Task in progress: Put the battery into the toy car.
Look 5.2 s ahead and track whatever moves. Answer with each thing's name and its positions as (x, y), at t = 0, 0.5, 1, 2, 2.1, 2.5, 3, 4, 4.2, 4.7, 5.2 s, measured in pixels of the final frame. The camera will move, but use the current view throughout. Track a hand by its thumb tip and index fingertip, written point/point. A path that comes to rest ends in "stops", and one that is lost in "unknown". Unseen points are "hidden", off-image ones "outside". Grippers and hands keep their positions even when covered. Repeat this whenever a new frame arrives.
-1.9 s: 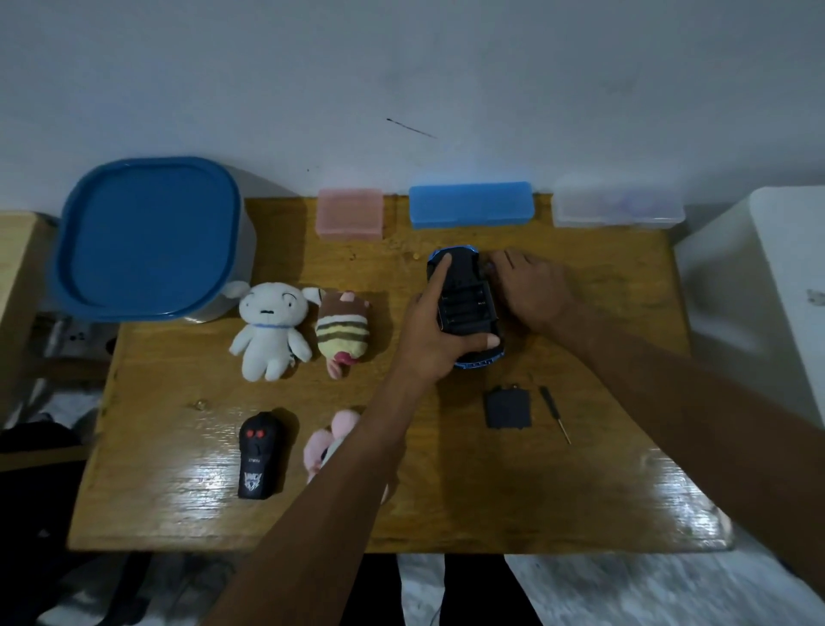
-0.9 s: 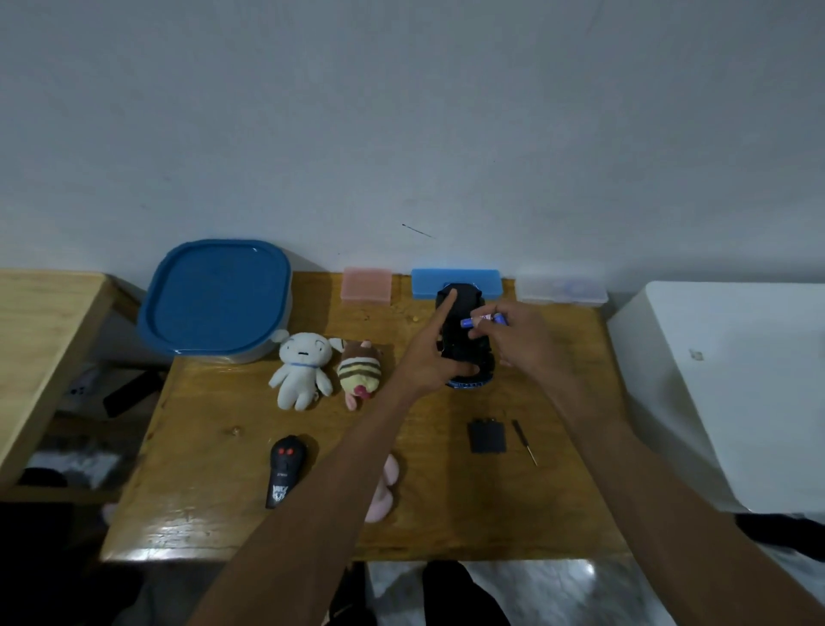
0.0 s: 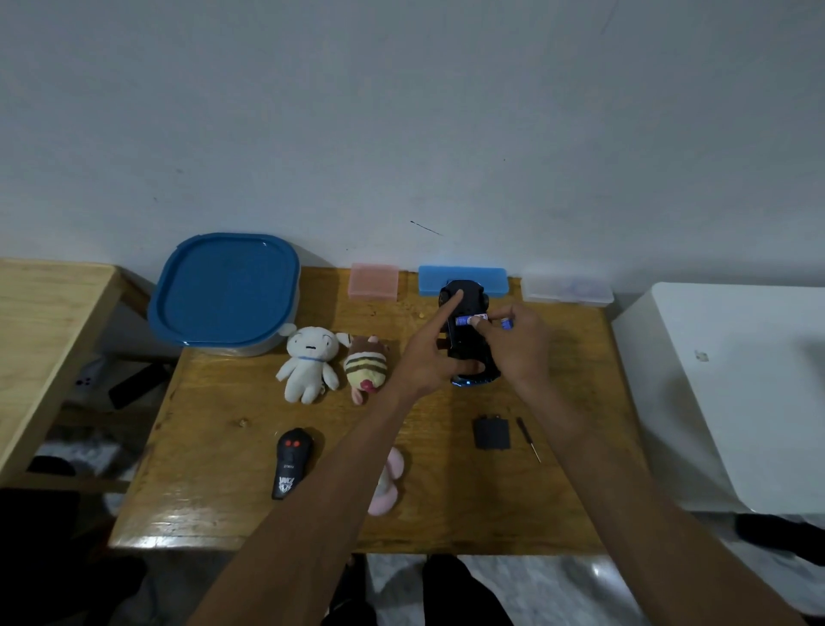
blue toy car with black underside: (468, 333) (468, 331) (472, 333) (466, 356) (464, 357) (456, 348) (454, 346) (453, 332) (449, 328) stops
blue and white battery: (469, 320) (467, 318) (469, 321) (459, 342) (457, 342) hidden hidden (448, 319) (446, 316) (443, 306) (445, 312)
blue and white battery: (507, 324) (503, 317) hidden hidden hidden (454, 332) (455, 333) (451, 328) (449, 325) (444, 317) (447, 323)
blue and white battery: hidden hidden hidden hidden hidden (482, 323) (478, 318) (470, 308) (460, 300) (459, 322) (451, 331)
left hand: (482, 368)/(460, 295) (483, 367)/(461, 294) (484, 372)/(466, 296) (480, 384)/(459, 316) (480, 384)/(465, 318) (468, 379)/(447, 311) (464, 379)/(449, 311) (463, 368)/(444, 296) (460, 364)/(441, 293) (457, 361)/(435, 283) (459, 365)/(435, 287)
right hand: (476, 315)/(487, 318) (476, 314)/(482, 319) (480, 317)/(481, 325) (464, 301)/(477, 299) (454, 310)/(471, 309) (464, 335)/(466, 318) (450, 340)/(444, 323) (465, 312)/(464, 294) (457, 306)/(460, 294) (467, 316)/(477, 311) (468, 325)/(470, 321)

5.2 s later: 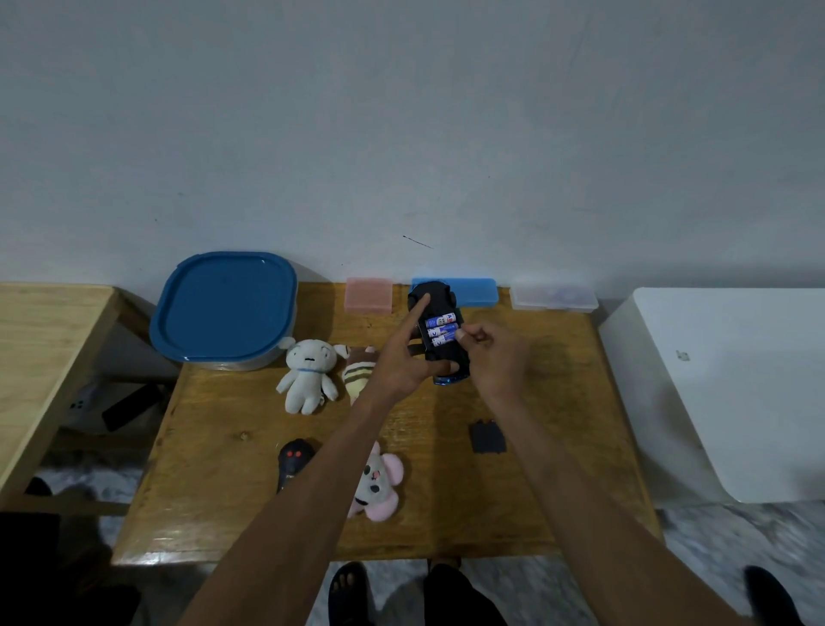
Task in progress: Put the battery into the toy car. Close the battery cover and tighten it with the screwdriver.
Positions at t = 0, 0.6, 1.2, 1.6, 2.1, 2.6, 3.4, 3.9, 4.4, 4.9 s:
blue toy car with black underside: (440, 333) (439, 335) (437, 336) (430, 335) (433, 331) (449, 319) (447, 347) (449, 331) (443, 334) (444, 336)
black battery cover: (487, 438) (487, 438) (487, 438) (487, 438) (487, 438) (487, 438) (479, 434) (492, 310) (442, 332) (440, 334)
right hand: (462, 332)/(464, 328) (445, 337)/(450, 324) (460, 337)/(459, 324) (454, 332)/(458, 326) (452, 334)/(455, 334) (499, 336)/(493, 344) (488, 423)/(489, 421) (508, 298)/(508, 291) (462, 314)/(458, 310) (459, 312)/(455, 308)

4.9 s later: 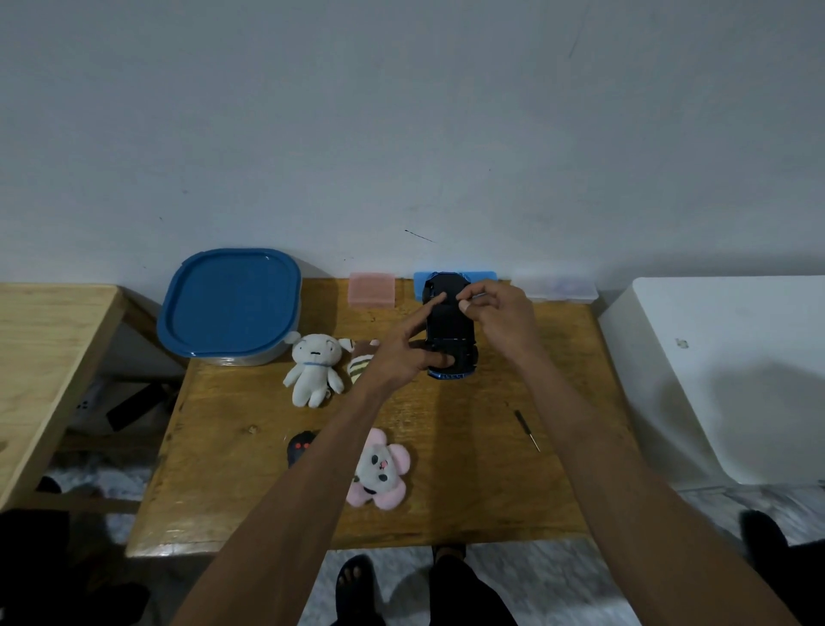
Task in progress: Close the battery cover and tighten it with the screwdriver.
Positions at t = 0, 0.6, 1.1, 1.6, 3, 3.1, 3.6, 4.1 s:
blue toy car with black underside: (450, 325) (451, 326) (449, 328) (451, 332) (469, 352) (472, 351) (470, 370) (466, 360)
black battery cover: (449, 321) (449, 321) (449, 323) (450, 328) (473, 349) (478, 350) (478, 369) (474, 360)
small screwdriver: (527, 430) (527, 430) (527, 430) (527, 430) hidden hidden (526, 417) (521, 346)
left hand: (448, 366)/(447, 297) (450, 367)/(448, 298) (449, 368)/(447, 301) (448, 372)/(448, 305) (469, 383)/(469, 327) (473, 383)/(471, 328) (467, 404)/(470, 347) (466, 394)/(466, 336)
right hand: (465, 302)/(461, 298) (465, 302)/(461, 299) (463, 306)/(459, 301) (461, 311)/(460, 309) (480, 329)/(481, 355) (498, 334)/(493, 369) (519, 419)/(515, 417) (524, 334)/(522, 335)

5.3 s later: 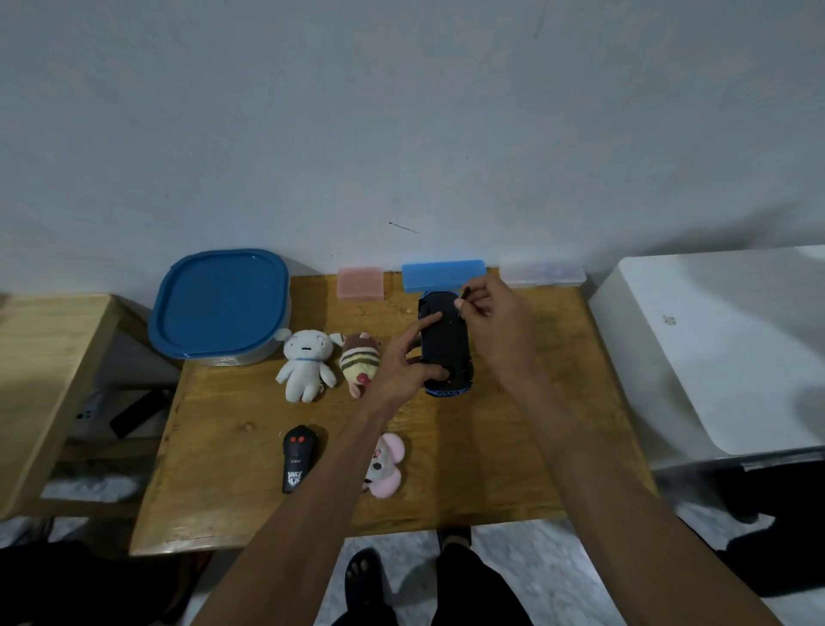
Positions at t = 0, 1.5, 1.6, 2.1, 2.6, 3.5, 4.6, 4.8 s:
blue toy car with black underside: (445, 343) (454, 347) (455, 347) (459, 346) (460, 344) (460, 337) (472, 344) (473, 354)
black battery cover: (445, 342) (454, 345) (454, 346) (458, 345) (458, 343) (458, 336) (476, 342) (480, 352)
small screwdriver: (462, 298) (466, 296) (471, 294) (474, 297) (476, 296) (477, 284) (520, 290) (528, 296)
left hand: (446, 374)/(443, 315) (455, 380)/(452, 320) (455, 380)/(452, 320) (463, 379)/(457, 319) (463, 377)/(456, 317) (462, 369)/(457, 310) (467, 356)/(471, 309) (476, 363)/(481, 321)
right hand: (461, 299)/(468, 287) (466, 293)/(475, 286) (470, 295)/(477, 289) (472, 296)/(481, 291) (473, 295)/(486, 294) (480, 289)/(483, 272) (521, 284)/(533, 279) (530, 288)/(542, 283)

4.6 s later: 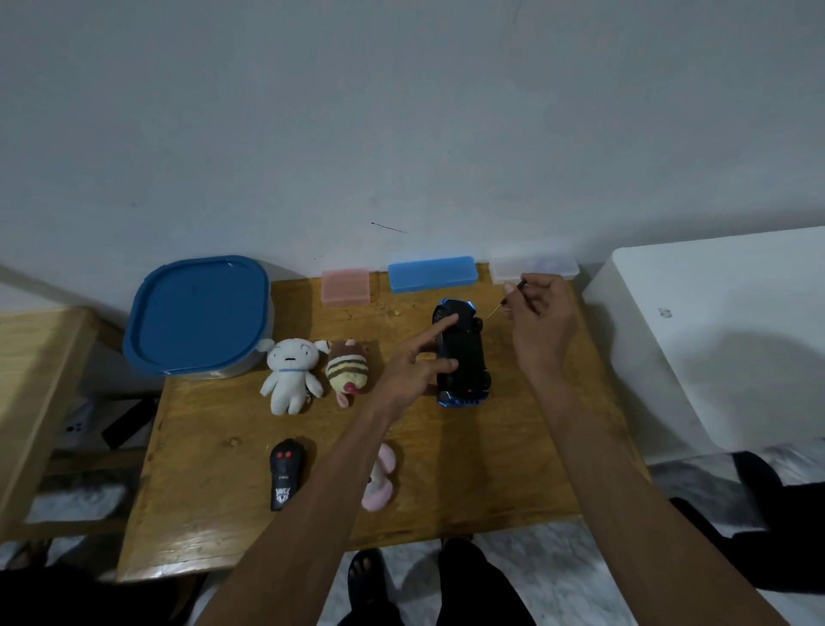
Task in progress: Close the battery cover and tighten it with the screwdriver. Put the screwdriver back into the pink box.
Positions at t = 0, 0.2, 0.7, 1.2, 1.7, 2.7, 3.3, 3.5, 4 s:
blue toy car with black underside: (460, 352) (462, 362) (467, 374) (458, 385) stops
black battery cover: (464, 350) (469, 360) (476, 370) hidden hidden hidden hidden hidden hidden
small screwdriver: (508, 297) (516, 302) (525, 304) (526, 304) (516, 308) (452, 290) (360, 294) (361, 294) (361, 268)
left hand: (455, 365)/(458, 315) (466, 372)/(469, 327) (474, 383)/(467, 325) (476, 380)/(469, 338) (481, 379)/(471, 345) (422, 323)/(402, 305) (337, 306)/(328, 280) (339, 301)/(329, 279) (326, 293)/(310, 251)
right hand: (510, 287)/(522, 282) (519, 291)/(532, 285) (532, 291)/(542, 287) (532, 293)/(543, 287) (525, 296)/(532, 296) (456, 294)/(448, 287) (351, 300)/(351, 282) (352, 293)/(349, 276) (347, 258)/(354, 248)

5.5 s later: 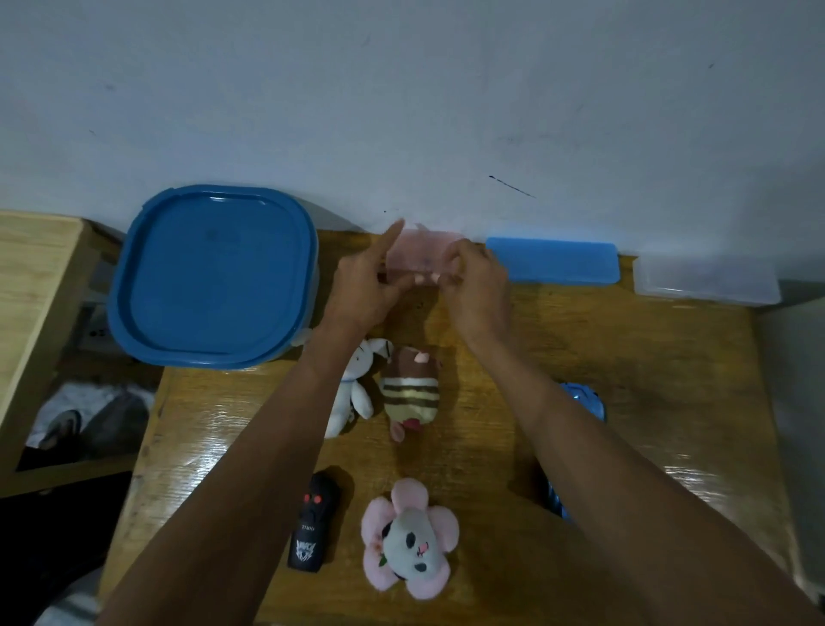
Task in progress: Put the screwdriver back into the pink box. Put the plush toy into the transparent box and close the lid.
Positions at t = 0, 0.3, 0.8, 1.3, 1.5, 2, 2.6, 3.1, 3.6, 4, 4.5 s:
blue container lid: (213, 275) (213, 275) (213, 275) (219, 274) (222, 272) (227, 271) (151, 391) (205, 487) (207, 499) (199, 495) (199, 495)
white dog plush: (351, 385) (351, 385) (351, 385) (351, 385) (351, 385) (351, 385) (351, 385) (351, 385) (351, 385) (341, 369) (374, 345)
brown and yellow striped plush: (410, 388) (410, 388) (410, 388) (410, 388) (410, 388) (410, 388) (410, 388) (410, 388) (410, 388) (408, 389) (435, 353)
left hand: (417, 273)/(394, 217) (401, 270)/(400, 247) (403, 260)/(406, 233) (158, 298)/(114, 247) (171, 328)/(127, 264) (175, 327)/(141, 270) (65, 519)/(41, 389) (134, 613)/(110, 487) (163, 554)/(122, 476) (339, 427)/(317, 364) (376, 402)/(360, 337)
right hand: (440, 274)/(443, 261) (433, 271)/(442, 246) (429, 251)/(437, 235) (242, 304)/(291, 252) (252, 305)/(300, 250) (246, 299)/(294, 251) (148, 457)/(227, 360) (216, 552)/(277, 483) (251, 501)/(287, 463) (390, 408)/(426, 358) (402, 375)/(447, 320)

